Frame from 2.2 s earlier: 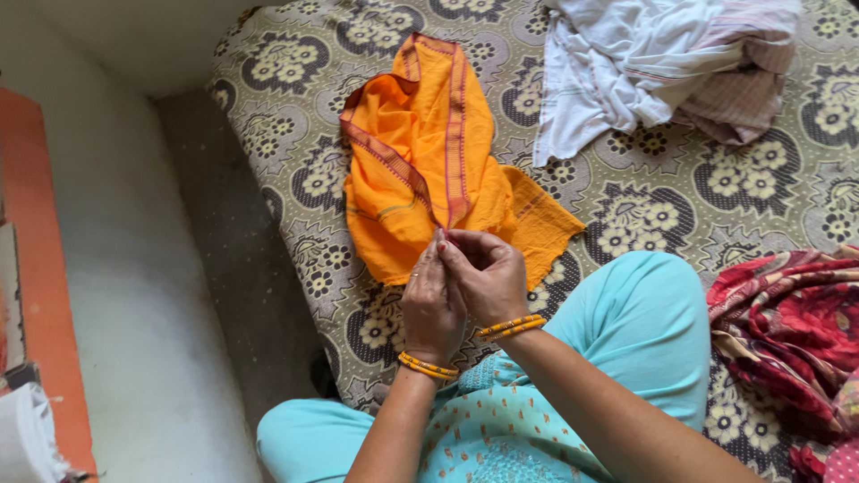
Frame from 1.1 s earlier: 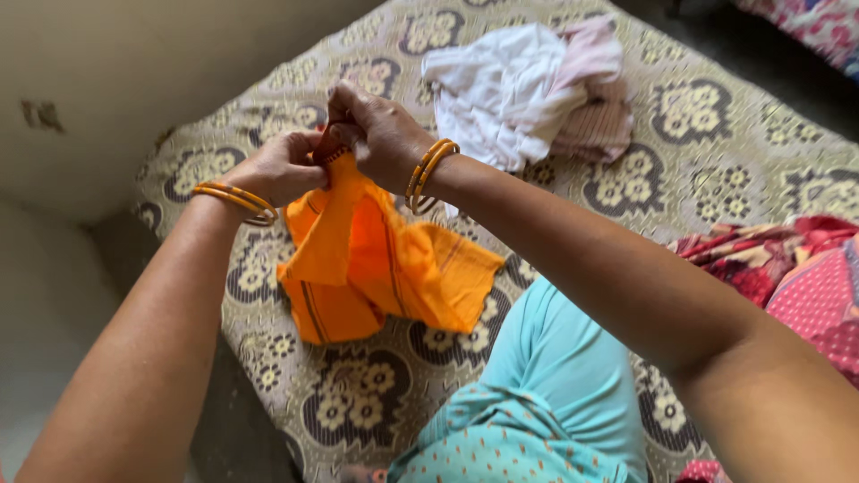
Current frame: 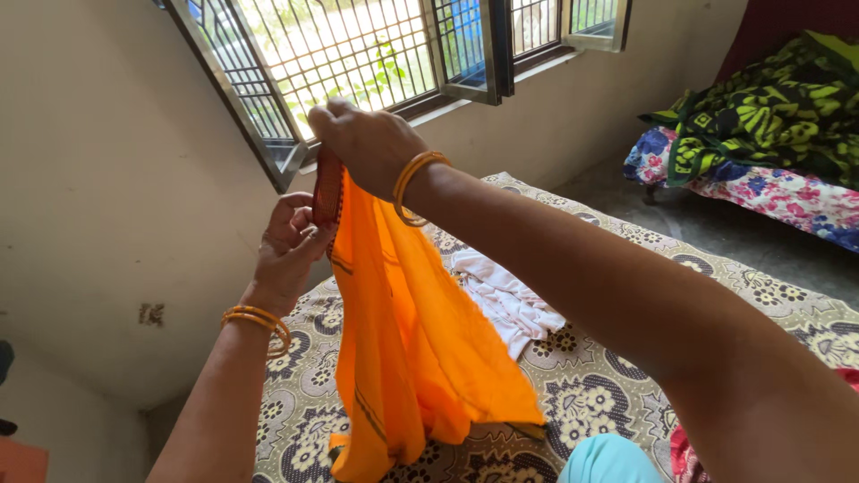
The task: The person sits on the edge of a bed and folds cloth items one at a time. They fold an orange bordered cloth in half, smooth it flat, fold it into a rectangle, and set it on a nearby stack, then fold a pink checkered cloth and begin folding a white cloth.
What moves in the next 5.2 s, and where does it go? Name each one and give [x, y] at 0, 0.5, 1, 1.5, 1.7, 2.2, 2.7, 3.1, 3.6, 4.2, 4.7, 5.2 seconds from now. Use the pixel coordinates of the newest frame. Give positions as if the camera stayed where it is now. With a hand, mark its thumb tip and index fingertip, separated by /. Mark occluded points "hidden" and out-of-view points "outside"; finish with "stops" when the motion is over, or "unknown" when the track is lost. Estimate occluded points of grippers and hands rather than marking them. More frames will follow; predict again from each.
orange cloth with maroon border: [409, 342] [408, 340] [408, 284] [402, 298] [438, 297] [454, 306] [453, 305] [446, 291] [442, 277] [457, 289] [459, 269] [413, 289]
left hand: [331, 226]/[322, 203] [351, 268]/[352, 248] [279, 298]/[290, 285] [267, 294]/[276, 285] [346, 343]/[363, 325] [411, 256]/[393, 226] [406, 241]/[404, 197] [366, 214]/[373, 208] [359, 263]/[365, 256] [423, 267]/[430, 259] [363, 256]/[367, 251] [256, 224]/[265, 215]
right hand: [342, 139]/[328, 120] [292, 129]/[269, 107] [426, 17]/[411, 8] [450, 25]/[438, 12] [435, 29]/[425, 20] [372, 35]/[366, 24] [369, 36]/[358, 29] [386, 33]/[378, 24] outside outside outside [498, 34]/[485, 26]

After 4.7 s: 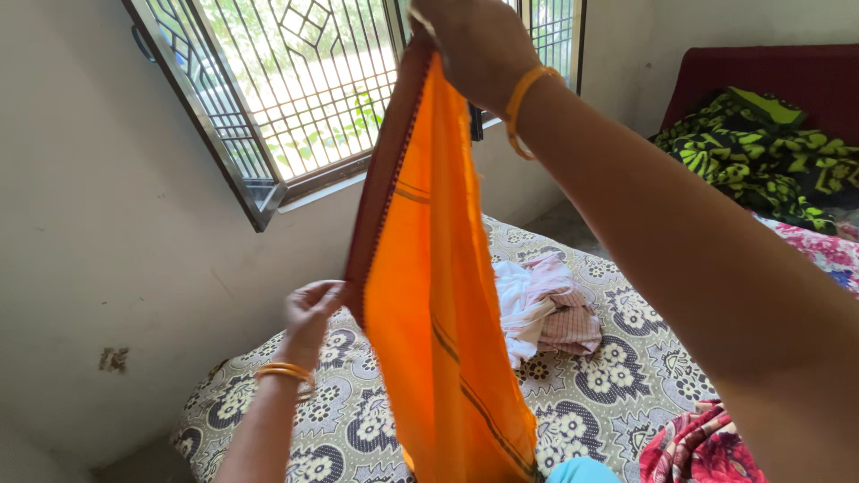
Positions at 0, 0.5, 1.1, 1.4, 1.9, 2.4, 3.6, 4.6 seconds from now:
orange cloth with maroon border: [436, 295] [393, 316] [414, 357] [411, 347] [419, 304] [393, 302] [437, 291] [411, 309]
left hand: [342, 286]/[347, 281] [236, 257]/[245, 248] [326, 242]/[338, 245] [326, 242]/[336, 238] [319, 254]/[337, 251] [278, 305]/[278, 307] [184, 266]/[197, 258] [146, 281]/[150, 270]
right hand: [431, 29]/[423, 21] [465, 83]/[453, 76] [334, 259]/[344, 240] [337, 240]/[366, 235] [353, 163]/[381, 151] [336, 131]/[368, 123] [473, 116]/[500, 105] [478, 151]/[482, 162]

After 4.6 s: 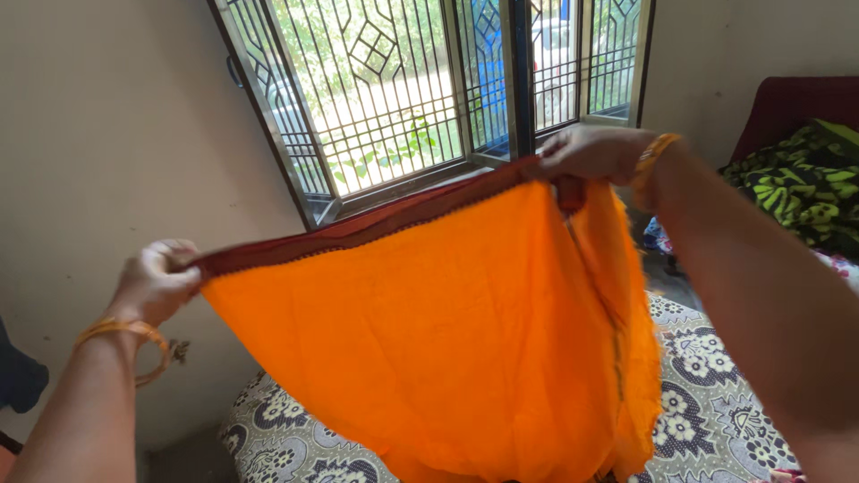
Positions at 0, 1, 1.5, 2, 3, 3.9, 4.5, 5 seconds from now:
orange cloth with maroon border: [450, 329] [321, 229] [324, 374] [408, 410] [422, 420] [411, 439] [411, 433] [409, 431]
left hand: [205, 275]/[209, 266] [117, 142]/[113, 133] [99, 460]/[93, 449] outside outside outside outside outside
right hand: [532, 178]/[534, 189] [434, 58]/[445, 60] [492, 230]/[495, 231] [554, 328]/[573, 345] [631, 468]/[653, 463] outside/[441, 473] outside outside

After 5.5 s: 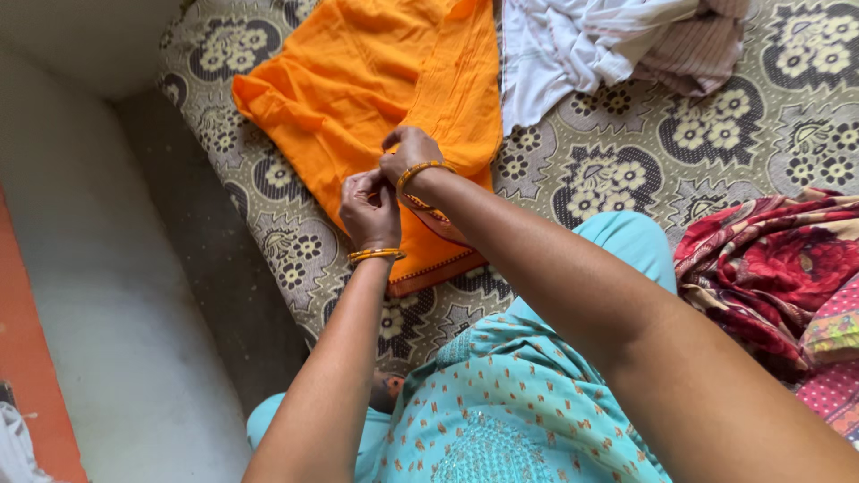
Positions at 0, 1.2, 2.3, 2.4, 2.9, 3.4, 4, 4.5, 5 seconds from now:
orange cloth with maroon border: [389, 107] [363, 90] outside outside outside outside outside outside outside
left hand: [384, 181]/[383, 173] [436, 194]/[431, 169] outside outside outside unknown
right hand: [385, 158]/[389, 146] outside outside outside unknown

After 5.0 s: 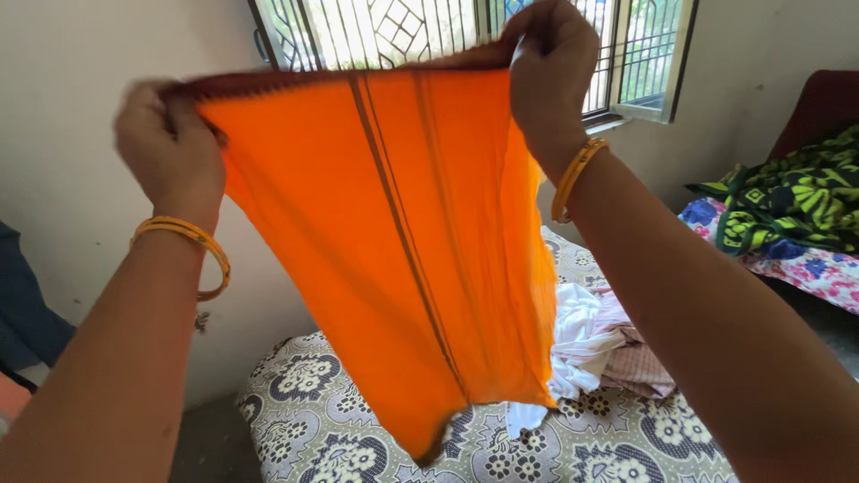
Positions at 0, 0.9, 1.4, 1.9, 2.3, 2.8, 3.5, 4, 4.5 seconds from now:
orange cloth with maroon border: [409, 235] [347, 230] [361, 302] [416, 420] [441, 459] [456, 480] [425, 427] [412, 414] [417, 395]
left hand: [181, 96]/[197, 94] [252, 127]/[211, 60] [287, 300]/[265, 284] outside outside outside [328, 435]/[333, 431] outside [408, 482]/outside
right hand: [533, 43]/[512, 34] [415, 63]/[412, 26] [475, 213]/[471, 208] [545, 393]/[544, 395] outside outside [470, 344]/[468, 345] [488, 402]/[503, 379] [437, 474]/outside

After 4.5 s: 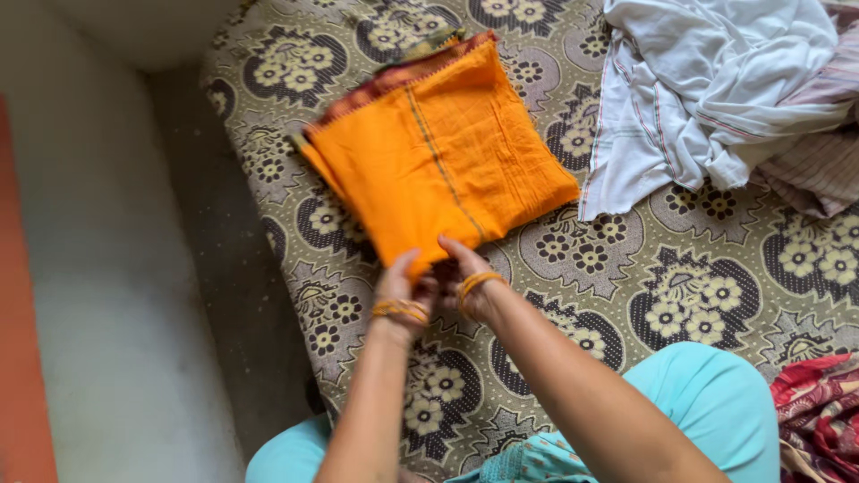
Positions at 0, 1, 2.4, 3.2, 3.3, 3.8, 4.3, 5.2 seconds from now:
orange cloth with maroon border: [436, 150] [466, 105] [515, 227] [505, 220] [509, 220] [506, 220] [505, 227] [500, 225]
left hand: [414, 252]/[418, 254] [288, 85]/[291, 72] [445, 375]/[442, 347] [438, 310]/[425, 290] [427, 284]/[415, 263] [397, 193]/[395, 177] [383, 168]/[386, 173] [429, 308]/[401, 291]
right hand: [448, 244]/[445, 262] [660, 17]/[599, 24] [452, 387]/[441, 348] [546, 265]/[547, 272] [530, 269]/[544, 269] [528, 273]/[535, 269] [530, 267]/[536, 265] [532, 258]/[537, 256]

